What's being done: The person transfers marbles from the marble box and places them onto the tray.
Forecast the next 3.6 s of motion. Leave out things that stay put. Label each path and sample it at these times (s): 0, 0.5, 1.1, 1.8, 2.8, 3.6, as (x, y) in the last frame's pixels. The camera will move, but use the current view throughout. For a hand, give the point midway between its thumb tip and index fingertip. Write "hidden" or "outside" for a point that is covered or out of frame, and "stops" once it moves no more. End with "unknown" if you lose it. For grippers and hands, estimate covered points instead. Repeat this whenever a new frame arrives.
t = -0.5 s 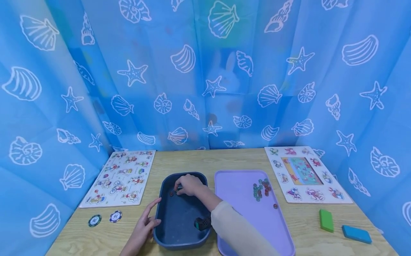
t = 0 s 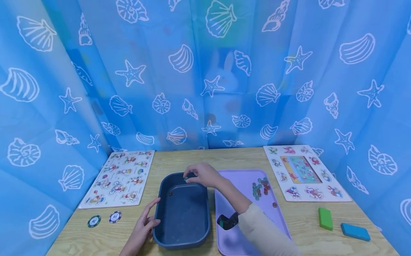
green glass marble: (186, 178) (230, 185) (246, 194) (246, 194) (246, 194) hidden
red glass marble: (171, 194) (171, 194) (171, 194) (171, 194) (174, 190) (236, 189)
right hand: (189, 177) (231, 182) (237, 188) (185, 179) (177, 188) (237, 186)

